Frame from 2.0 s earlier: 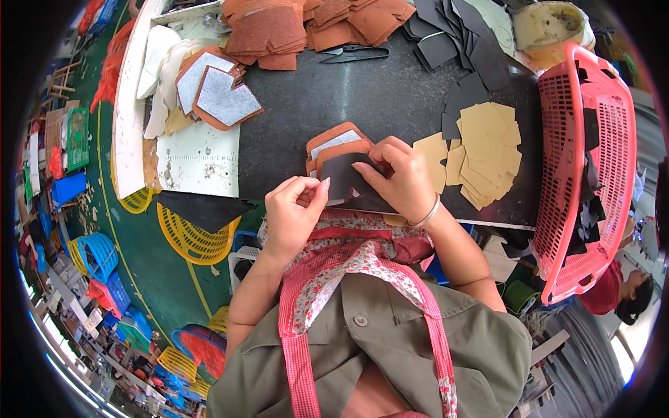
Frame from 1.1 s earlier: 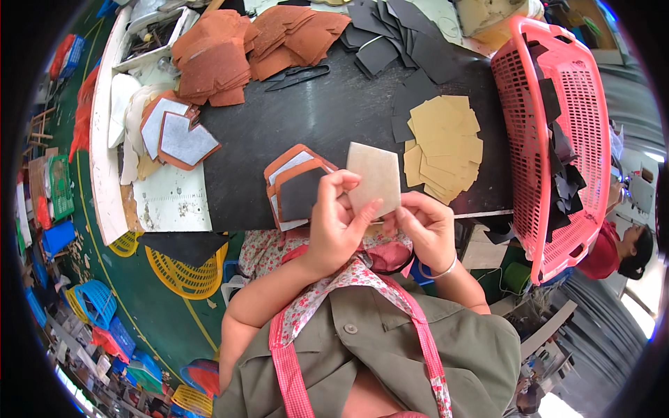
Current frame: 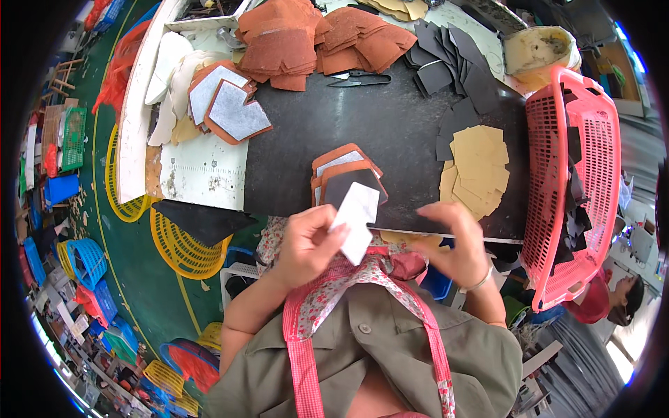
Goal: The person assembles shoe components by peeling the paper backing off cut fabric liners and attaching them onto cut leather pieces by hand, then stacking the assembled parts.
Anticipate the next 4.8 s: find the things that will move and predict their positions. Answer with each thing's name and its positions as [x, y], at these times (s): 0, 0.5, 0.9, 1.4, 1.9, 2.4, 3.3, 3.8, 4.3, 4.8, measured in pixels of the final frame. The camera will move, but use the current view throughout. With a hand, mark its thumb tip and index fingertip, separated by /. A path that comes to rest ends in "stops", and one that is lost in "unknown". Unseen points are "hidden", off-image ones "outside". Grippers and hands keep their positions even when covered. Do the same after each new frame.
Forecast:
white adhesive fabric liner: [355, 220] [350, 194] [349, 190] [352, 193] [352, 193] hidden hidden hidden hidden hidden
tan backing paper: [421, 241] [395, 238] [395, 238] hidden hidden hidden hidden hidden hidden hidden
brown cut leather piece: [279, 52] [279, 52] [279, 52] [288, 50] [282, 51] [350, 181] [353, 191] [354, 190] [367, 183] [367, 183]
left hand: [350, 231]/[336, 242] [341, 204]/[327, 218] [344, 202]/[324, 212] [280, 72]/[281, 58] [264, 51]/[260, 47] [354, 218]/[350, 201] [331, 210]/[331, 194] [324, 213]/[323, 190] [330, 211]/[330, 200] [351, 209]/[352, 202]
right hand: [414, 248]/[425, 225] [367, 187]/[382, 188] [365, 186]/[382, 186] [373, 176]/[393, 174] [298, 93]/[291, 75] [376, 200]/[379, 191] [363, 245]/[372, 241] [350, 249]/[357, 242] [454, 159]/[468, 153] [463, 132]/[470, 131]

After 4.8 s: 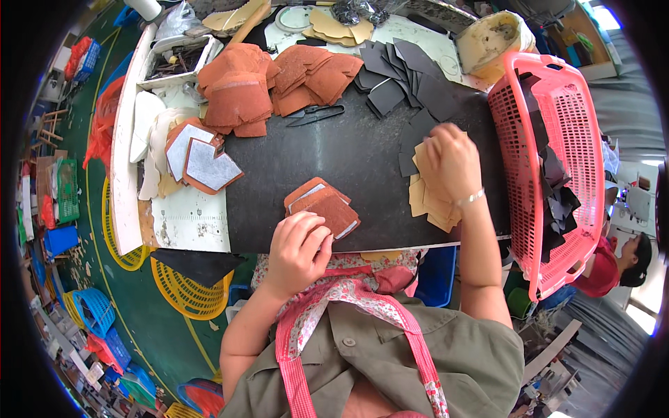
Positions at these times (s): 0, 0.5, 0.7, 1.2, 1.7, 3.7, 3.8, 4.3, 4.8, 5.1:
black notched liner piece: hidden [434, 98] [425, 103] [430, 109] [381, 174] hidden [308, 223] stops
white adhesive fabric liner: hidden hidden hidden hidden hidden [353, 227] [351, 231] [366, 233] [355, 256] [340, 252]
tan backing paper: hidden hidden hidden hidden hidden hidden hidden hidden [376, 243] [372, 258]
left hand: [327, 237]/[326, 230] [354, 239]/[352, 229] [383, 226]/[383, 214] [415, 142]/[418, 116] [378, 193]/[362, 150] [340, 243]/[328, 225] [344, 249]/[335, 233] [373, 284]/[359, 254] [339, 266]/[336, 265] [335, 265]/[333, 270]
right hand: [425, 142]/[433, 140] [438, 114]/[438, 106] [426, 121]/[427, 112] [431, 113]/[430, 110] [392, 170]/[393, 156] [387, 240]/[387, 239] [374, 248]/[373, 248] [369, 270]/[377, 269] [395, 244]/[404, 248] [397, 267]/[404, 246]

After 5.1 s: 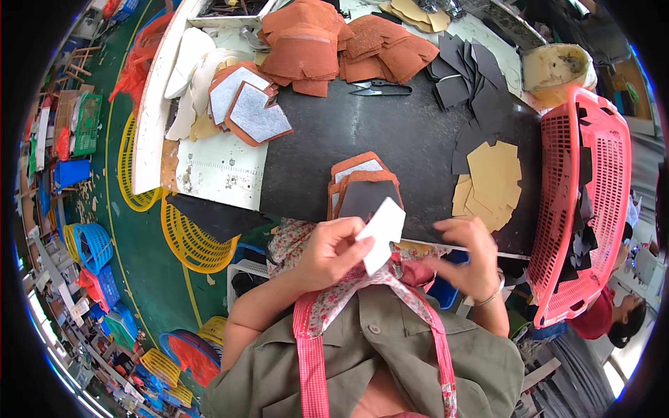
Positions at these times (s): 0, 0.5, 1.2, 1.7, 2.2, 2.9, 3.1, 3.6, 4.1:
stack of lined brown leather pieces: [362, 180] [362, 180] [362, 180] [362, 180] [362, 180] [362, 180] [362, 180] [335, 188] [278, 146]
stack of lined brown leather pieces: [257, 115] [257, 115] [257, 115] [257, 115] [257, 115] [257, 115] [257, 115] [257, 115] [245, 103]
black notched liner piece: [366, 199] [366, 199] [376, 212] [373, 208] [371, 210] hidden hidden hidden hidden
white adhesive fabric liner: [380, 234] [398, 192] [430, 160] [427, 163] [412, 202] [371, 203] [370, 204] [343, 204] [299, 164]
left hand: [373, 247]/[369, 252] [353, 216]/[339, 200] [354, 207]/[346, 205] [355, 198]/[343, 204] [377, 226]/[355, 191] [358, 205]/[345, 207] [355, 205]/[338, 186] [350, 213]/[324, 167] [227, 102]/[220, 87]
right hand: [428, 261]/[442, 242] [422, 196]/[430, 203] [390, 202]/[422, 183] [391, 200]/[423, 181] [416, 220]/[434, 215] [383, 209]/[400, 214] [387, 208]/[412, 202] [356, 195]/[354, 155] [311, 159]/[302, 126]

